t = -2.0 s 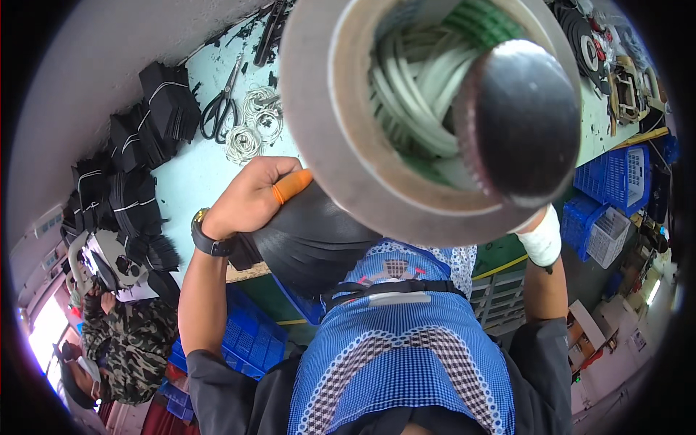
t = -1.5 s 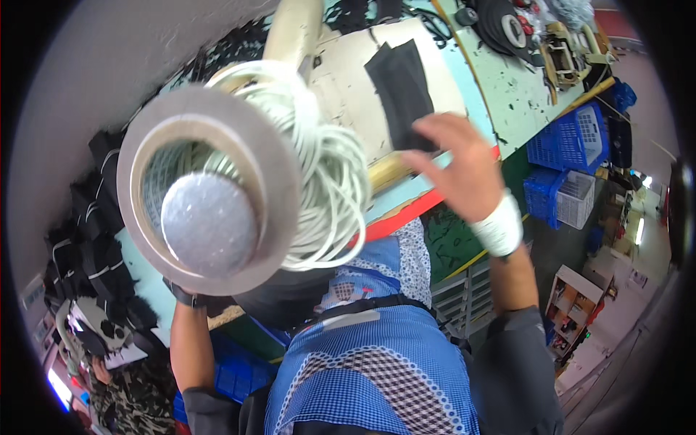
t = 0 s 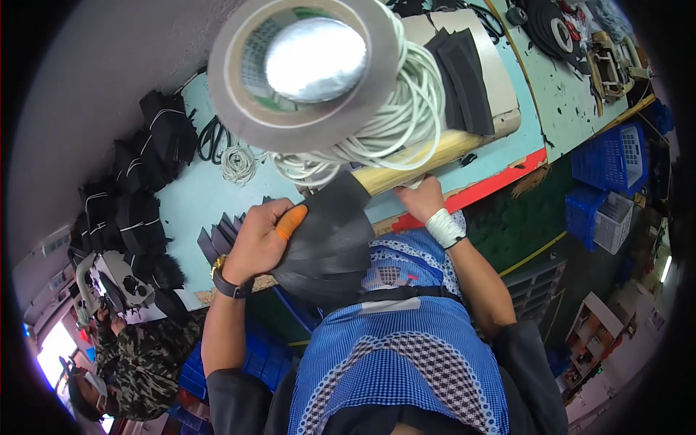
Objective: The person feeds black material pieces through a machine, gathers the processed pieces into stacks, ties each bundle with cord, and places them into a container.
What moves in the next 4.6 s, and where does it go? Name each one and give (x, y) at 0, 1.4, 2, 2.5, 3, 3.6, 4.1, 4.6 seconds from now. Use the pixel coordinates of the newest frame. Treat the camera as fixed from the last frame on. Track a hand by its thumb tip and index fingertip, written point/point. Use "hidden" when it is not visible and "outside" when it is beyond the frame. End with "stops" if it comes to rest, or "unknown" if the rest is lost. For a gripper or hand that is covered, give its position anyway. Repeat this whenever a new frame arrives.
fanned stack of black material pieces: (326, 248) hidden (293, 268) (318, 278) (315, 282) (310, 288) (318, 267) (318, 264)
left hand: (303, 213)/(296, 222) (290, 193)/(302, 189) (267, 217)/(272, 190) (291, 208)/(297, 183) (292, 205)/(300, 179) (279, 206)/(287, 181) (276, 204)/(289, 173) (260, 208)/(265, 183)
right hand: (394, 186)/(401, 183) (444, 153)/(430, 108) (461, 157)/(471, 139) (435, 155)/(425, 142) (443, 156)/(437, 143) (491, 119)/(491, 103) (469, 133)/(468, 123) (455, 147)/(452, 130)

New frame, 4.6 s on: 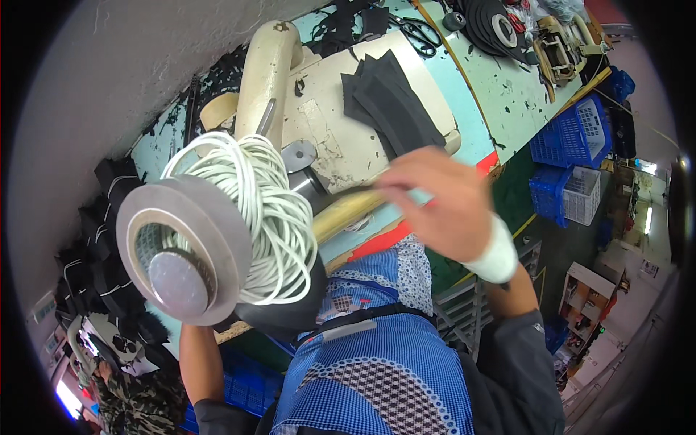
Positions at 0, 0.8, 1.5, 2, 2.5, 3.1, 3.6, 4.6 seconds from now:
fanned stack of black material pieces: (285, 304) (272, 306) (278, 313) (323, 340) (319, 340) (318, 337) (300, 306) (296, 273)
left hand: (221, 260)/(222, 234) (240, 255)/(247, 239) (230, 256)/(235, 242) (297, 345)/(296, 328) (296, 345)/(296, 327) (296, 341)/(298, 324) (271, 313)/(272, 298) (241, 244)/(247, 224)
right hand: (388, 193)/(383, 177) (350, 197)/(347, 169) (412, 176)/(406, 158) (370, 224)/(368, 217) (343, 246)/(341, 239) (358, 229)/(360, 224) (364, 234)/(367, 231) (356, 193)/(355, 181)

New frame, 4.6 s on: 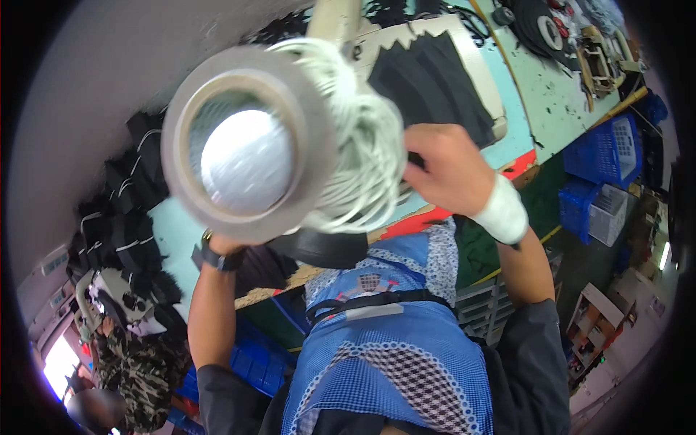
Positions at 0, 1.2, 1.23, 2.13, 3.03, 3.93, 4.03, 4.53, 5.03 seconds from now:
fanned stack of black material pieces: (323, 246) (282, 259) (280, 261) (308, 238) (329, 236) hidden hidden hidden hidden
loose pile of black material pieces: (433, 87) (433, 87) (433, 87) (433, 87) (433, 87) (433, 87) (433, 87) (413, 96) (501, 105)
left hand: (270, 211)/(278, 191) (234, 213)/(235, 192) (232, 211)/(231, 189) (250, 213)/(253, 213) (269, 215)/(273, 214) (278, 243)/(274, 262) (279, 249)/(276, 267) (282, 261)/(282, 271) (331, 240)/(326, 237)
right hand: (399, 164)/(399, 152) (442, 148)/(438, 134) (426, 160)/(420, 147) (446, 148)/(453, 140) (433, 163)/(440, 155) (483, 89)/(488, 82) (435, 96)/(476, 68) (407, 112)/(430, 78) (487, 106)/(497, 95)

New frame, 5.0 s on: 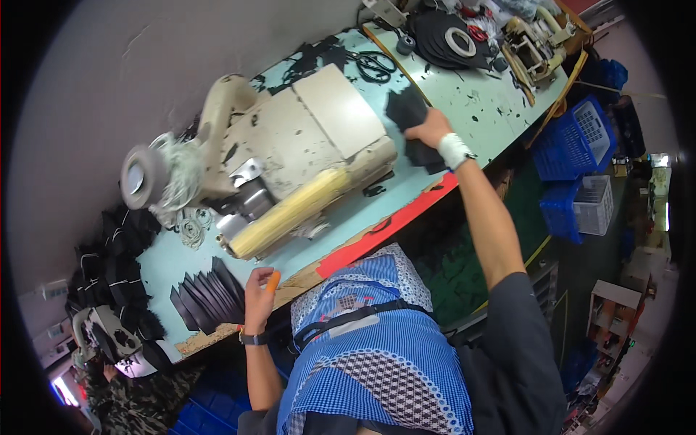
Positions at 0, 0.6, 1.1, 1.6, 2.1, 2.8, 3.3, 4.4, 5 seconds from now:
loose pile of black material pieces: (415, 128) (396, 128) (401, 135) (402, 166) stops
stack of glossy black material pieces: (210, 297) (210, 297) (210, 297) (210, 297) (212, 290) (190, 315) (209, 287) (216, 303) (223, 267)
left hand: (277, 274)/(275, 273) (388, 252)/(382, 247) (352, 284)/(347, 280) (281, 312)/(276, 309) (212, 296)/(207, 284) (210, 305)/(213, 289) (243, 311)/(223, 278) (218, 288)/(220, 255) (235, 239)/(238, 240)
right hand: (408, 134)/(422, 122) (404, 161)/(403, 146) (392, 160)/(383, 148) (410, 188)/(414, 176) (215, 291)/(233, 282) (211, 322)/(219, 294) (231, 294)/(236, 260) (254, 316)/(236, 307) (253, 297)/(249, 289)

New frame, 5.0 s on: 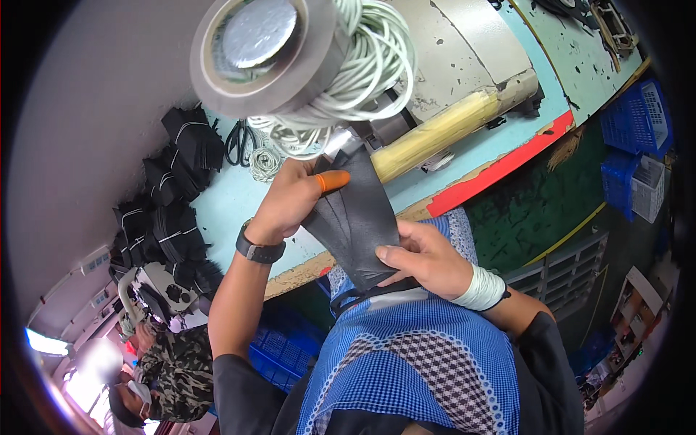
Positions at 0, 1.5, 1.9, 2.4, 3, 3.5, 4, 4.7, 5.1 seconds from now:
stack of glossy black material pieces: (353, 217) (388, 180) (379, 189) (370, 204) (381, 190) (376, 195) (387, 187) (377, 202) (377, 204)
left hand: (347, 174)/(349, 175) (327, 154)/(331, 155) (321, 163)/(326, 157) (330, 168)/(332, 165) (322, 167)/(328, 169) (330, 167)/(334, 163) (321, 168)/(328, 166) (315, 168)/(318, 171) (317, 176)/(319, 178)
right hand: (380, 251)/(365, 239) (389, 226)/(379, 221) (386, 236)/(377, 229) (377, 248)/(370, 235) (390, 237)/(382, 218) (388, 236)/(380, 214) (395, 231)/(384, 213) (392, 237)/(384, 221) (389, 245)/(383, 221)

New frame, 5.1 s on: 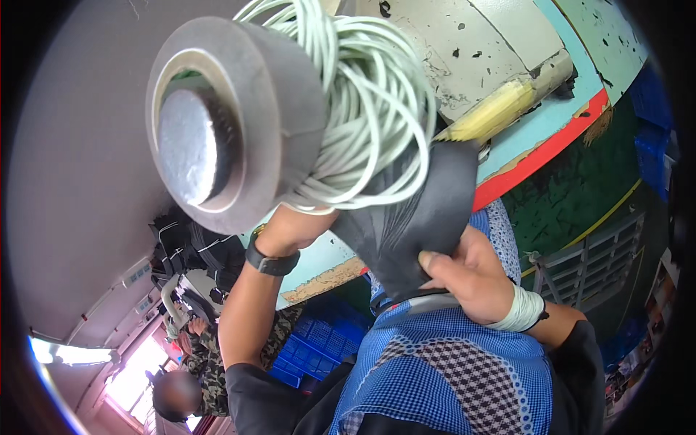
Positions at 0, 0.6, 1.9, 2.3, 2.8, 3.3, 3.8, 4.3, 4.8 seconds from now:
stack of glossy black material pieces: (411, 215) (438, 190) (434, 216) (463, 186) (449, 204) (471, 272) (443, 271) (369, 217) hidden
left hand: (349, 180)/(351, 181) (350, 169)/(353, 170) (365, 179)/(368, 191) (370, 168)/(375, 178) (376, 164)/(382, 182) (468, 317)/(468, 257) (423, 271)/(426, 255) (350, 182)/(350, 193) (349, 190)/(359, 181)
right hand: (423, 258)/(418, 231) (445, 234)/(436, 204) (444, 248)/(433, 219) (459, 230)/(450, 198) (446, 254)/(439, 210) (494, 274)/(499, 209) (478, 207)/(467, 190) (526, 157)/(509, 147) (507, 50)/(506, 42)

